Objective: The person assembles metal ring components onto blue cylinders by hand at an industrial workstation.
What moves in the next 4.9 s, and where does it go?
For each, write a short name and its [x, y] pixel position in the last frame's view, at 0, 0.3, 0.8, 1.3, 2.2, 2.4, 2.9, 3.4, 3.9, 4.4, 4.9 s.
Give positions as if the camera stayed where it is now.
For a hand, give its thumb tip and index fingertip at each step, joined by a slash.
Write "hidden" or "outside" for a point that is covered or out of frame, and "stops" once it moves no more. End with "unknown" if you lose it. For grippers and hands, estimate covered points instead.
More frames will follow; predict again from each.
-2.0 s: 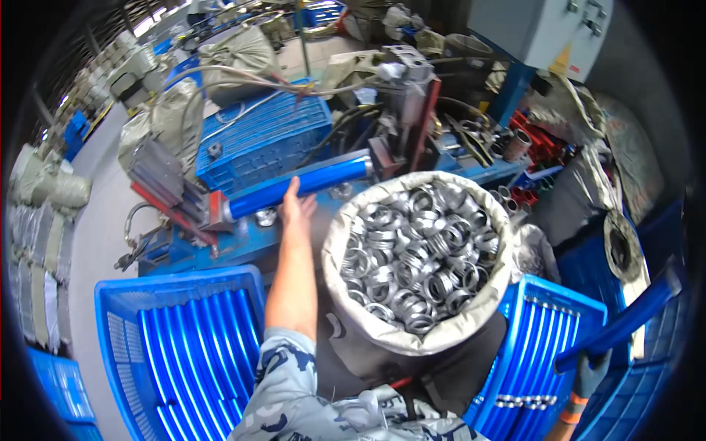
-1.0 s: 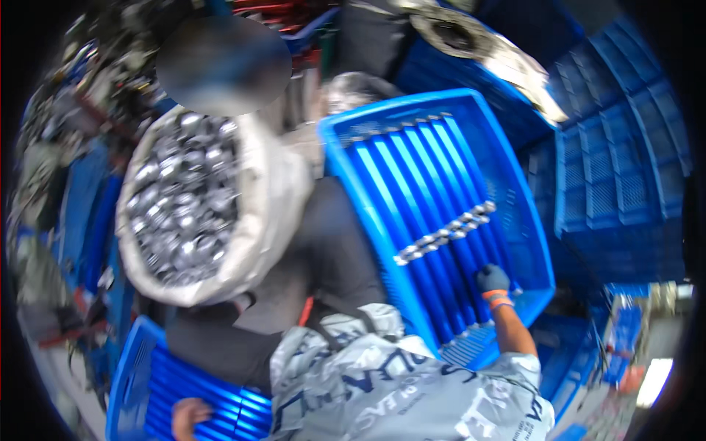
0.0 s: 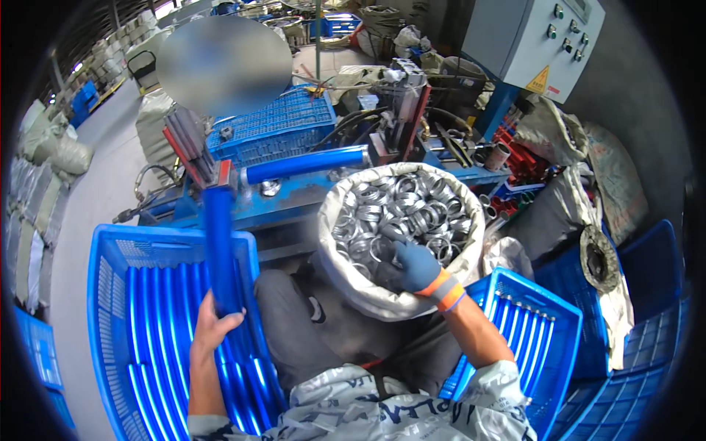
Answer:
blue metal cylinder: [304, 163] [304, 163] [304, 163] [304, 163] [304, 163] [304, 163] [304, 163] [298, 164] [304, 76] [558, 156] [557, 364]
blue metal cylinder: [224, 265] [316, 284] [315, 288] [235, 257] [274, 280] [274, 278] [274, 275] [248, 254] [255, 197] [296, 164] [295, 165]
silver threaded ring: [388, 251] [410, 261] [401, 265] [225, 171] [176, 295] [170, 292] [174, 284] [175, 278] [172, 215] [232, 181] hidden
silver threaded ring: hidden hidden hidden [370, 264] [378, 262] [379, 266] [372, 262] [321, 231] [341, 186] [358, 159] hidden
left hand: [241, 321]/[233, 294] [283, 308]/[287, 275] [281, 313]/[286, 279] [258, 301]/[244, 266] [242, 286]/[258, 268] [248, 286]/[260, 268] [257, 281]/[264, 265] [222, 265]/[242, 250] [237, 206]/[250, 200] [295, 156]/[296, 167] [294, 172]/[288, 169]
right hand: [386, 266]/[384, 248] [405, 282]/[406, 232] [405, 274]/[402, 241] [374, 266]/[367, 244] [380, 284]/[373, 259] [375, 291]/[374, 240] [377, 277]/[375, 238] [324, 169]/[328, 148] [347, 118]/[355, 88] [511, 217]/[528, 192] [528, 382]/[535, 378]

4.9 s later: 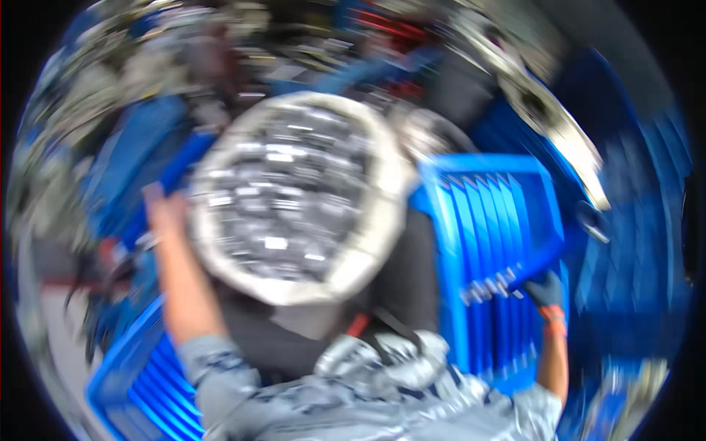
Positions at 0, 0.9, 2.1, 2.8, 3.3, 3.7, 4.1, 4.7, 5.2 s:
blue metal cylinder: [552, 254] [498, 244] hidden hidden hidden hidden hidden hidden hidden
blue metal cylinder: hidden hidden [167, 324] [236, 340] [246, 340] [145, 351] [201, 346] [198, 337] [165, 332]
silver threaded ring: hidden hidden hidden [115, 266] [115, 266] [115, 266] [115, 266] [115, 266] [122, 246]
silver threaded ring: hidden hidden [212, 139] [212, 139] [212, 139] [212, 139] [212, 139] [212, 139] [206, 125]
silver threaded ring: hidden hidden [325, 220] [328, 271] [327, 270] [54, 294] [138, 420] [137, 413] [145, 406]
silver threaded ring: hidden hidden hidden [371, 313] [373, 305] [328, 247] [308, 272] [282, 277] [153, 293]
left hand: [175, 187]/[169, 186] [281, 424]/[282, 426] [205, 360]/[179, 343] [228, 382]/[203, 351] [233, 380]/[211, 349] [204, 380]/[176, 341] [188, 367]/[175, 335] [198, 346]/[188, 324] [153, 358]/[155, 328]
right hand: [528, 282]/[534, 274] [488, 231]/[492, 224] [329, 224]/[329, 225] [342, 301]/[312, 230] [346, 297]/[315, 231] [323, 233]/[324, 233] [329, 257]/[306, 247] [301, 274]/[282, 229] [174, 171]/[168, 155]

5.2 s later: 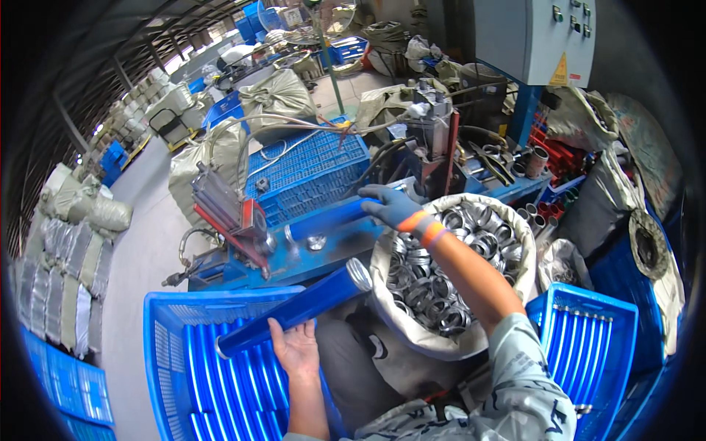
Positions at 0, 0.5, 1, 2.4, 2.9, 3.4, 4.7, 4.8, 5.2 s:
blue metal cylinder: [344, 211] [313, 175] [613, 181] outside hidden hidden hidden hidden hidden
blue metal cylinder: [292, 312] [281, 292] [339, 210] hidden [344, 209] stops
blue metal cylinder: hidden hidden hidden hidden outside [300, 420] [367, 357] [376, 348] [357, 330]
silver threaded ring: [289, 234] [240, 174] [601, 65] hidden hidden hidden hidden hidden hidden
silver threaded ring: [404, 187] [479, 231] [552, 280] hidden hidden hidden hidden hidden hidden
silver threaded ring: [222, 347] [203, 325] [274, 233] hidden [285, 231] stops
silver threaded ring: [360, 276] [340, 245] [400, 185] hidden hidden [405, 192] stops
silver threaded ring: hidden hidden hidden hidden hidden [471, 295] [467, 322] [465, 323] [419, 279]
left hand: [269, 322]/[282, 305] [259, 304]/[269, 296] [337, 205]/[338, 211] [249, 295]/[256, 291] outside [313, 438]/[318, 422] unknown
right hand: [365, 208]/[361, 193] [360, 183]/[350, 159] [572, 254]/[582, 225] [535, 419]/[536, 422] [462, 313]/[453, 289] [487, 306]/[478, 289] [469, 349]/[466, 293] [467, 349]/[464, 295] [470, 308]/[468, 268]

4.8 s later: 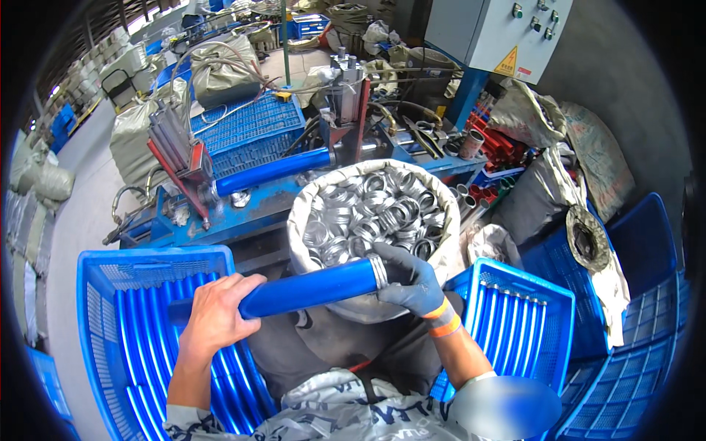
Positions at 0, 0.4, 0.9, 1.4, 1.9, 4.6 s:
blue metal cylinder: [272, 171] [272, 171] [272, 171] [272, 171] [272, 171] [565, 337]
blue metal cylinder: [287, 294] [268, 275] [229, 284] [261, 281] [260, 281] [259, 164]
silver threaded ring: [214, 189] [214, 189] [214, 189] [214, 189] [214, 189] [623, 277]
silver threaded ring: [332, 155] [332, 155] [332, 155] [332, 155] [332, 155] [497, 379]
silver threaded ring: [377, 272] [330, 225] [121, 286] [160, 298] [152, 296] hidden
silver threaded ring: hidden hidden [373, 237] [371, 257] [367, 262] hidden
left hand: [256, 318]/[263, 282] [262, 315]/[247, 277] [218, 291]/[215, 262] [238, 285]/[242, 264] [238, 287]/[236, 264] [253, 165]/[259, 166]
right hand: [380, 298]/[377, 245] [384, 260]/[384, 222] [374, 253]/[372, 246] [372, 271]/[370, 238] [366, 284]/[368, 226] [529, 359]/[536, 355]

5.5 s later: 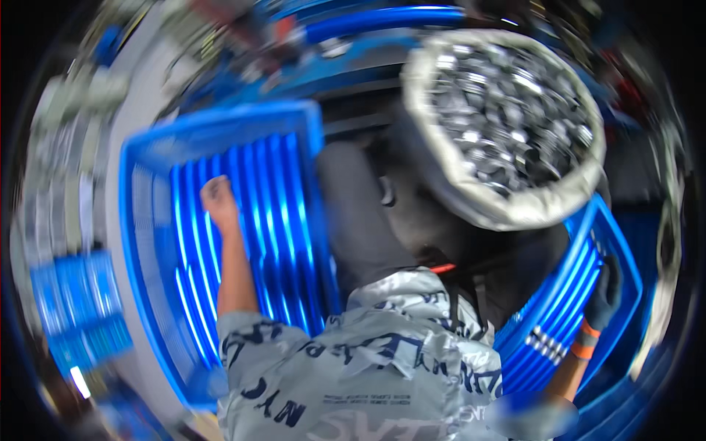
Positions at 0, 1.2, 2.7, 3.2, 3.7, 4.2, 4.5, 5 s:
blue metal cylinder: [381, 20] [381, 20] [381, 20] [381, 20] [381, 20] [381, 20] [381, 20] [359, 21]
blue metal cylinder: hidden [189, 335] [401, 177] [336, 55] [398, 148] [387, 149] [319, 113] [221, 112]
silver threaded ring: hidden hidden [516, 153] outside [171, 191] [171, 180] [171, 185] [162, 207]
silver threaded ring: hidden hidden [513, 194] [503, 142] [483, 166] [482, 154] [437, 120] [352, 77]
left hand: [218, 188]/[215, 185] [217, 323]/[189, 330] [343, 202]/[361, 139] [334, 173]/[316, 121] [284, 158]/[303, 122] [307, 155]/[323, 126] [268, 154]/[286, 125] [216, 166]/[241, 143]
right hand: [599, 271]/[604, 260] [524, 106]/[528, 83] [521, 187]/[514, 118] [516, 141]/[500, 139] [500, 199]/[507, 132] [511, 182]/[509, 124] [470, 135]/[459, 74] [393, 18]/outside

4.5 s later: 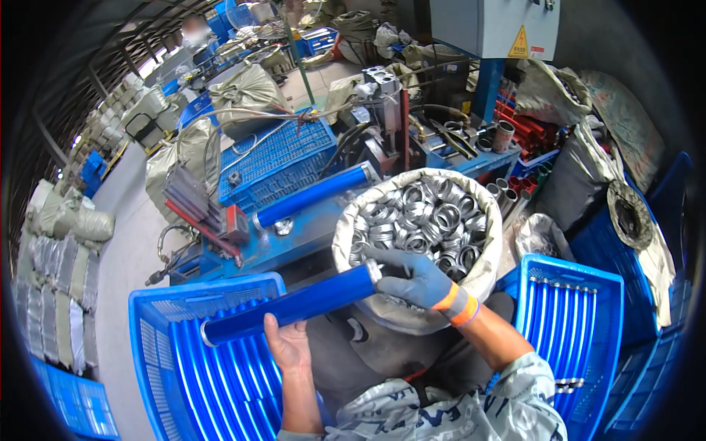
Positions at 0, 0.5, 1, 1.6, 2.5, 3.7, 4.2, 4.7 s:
blue metal cylinder: [312, 195] [315, 195] [414, 70] [615, 318] [481, 430] hidden hidden hidden
blue metal cylinder: [291, 308] [241, 297] [303, 187] [298, 192] [312, 199] stops
blue metal cylinder: hidden hidden hidden hidden hidden [303, 285] [340, 320] [328, 324]
silver threaded ring: [257, 222] [263, 219] [400, 240] [670, 278] hidden hidden hidden hidden
silver threaded ring: [368, 172] [370, 173] [460, 251] [555, 351] hidden hidden hidden hidden
silver threaded ring: [207, 333] [193, 344] [238, 218] hidden hidden [255, 228] stops
silver threaded ring: [374, 275] [309, 259] [382, 171] [340, 168] hidden [366, 180] stops
left hand: [269, 317]/[277, 296] [233, 323]/[247, 306] [296, 194]/[298, 195] [313, 196]/[321, 196] [252, 361]/[252, 361] [303, 323]/[285, 296] [320, 343]/[320, 312] [310, 346]/[310, 314]
right hand: [381, 288]/[370, 249] [338, 190]/[332, 172] [425, 152]/[430, 98] [590, 356]/[596, 350] outside [420, 305]/[426, 293] [429, 299]/[421, 271] [422, 320]/[416, 269]

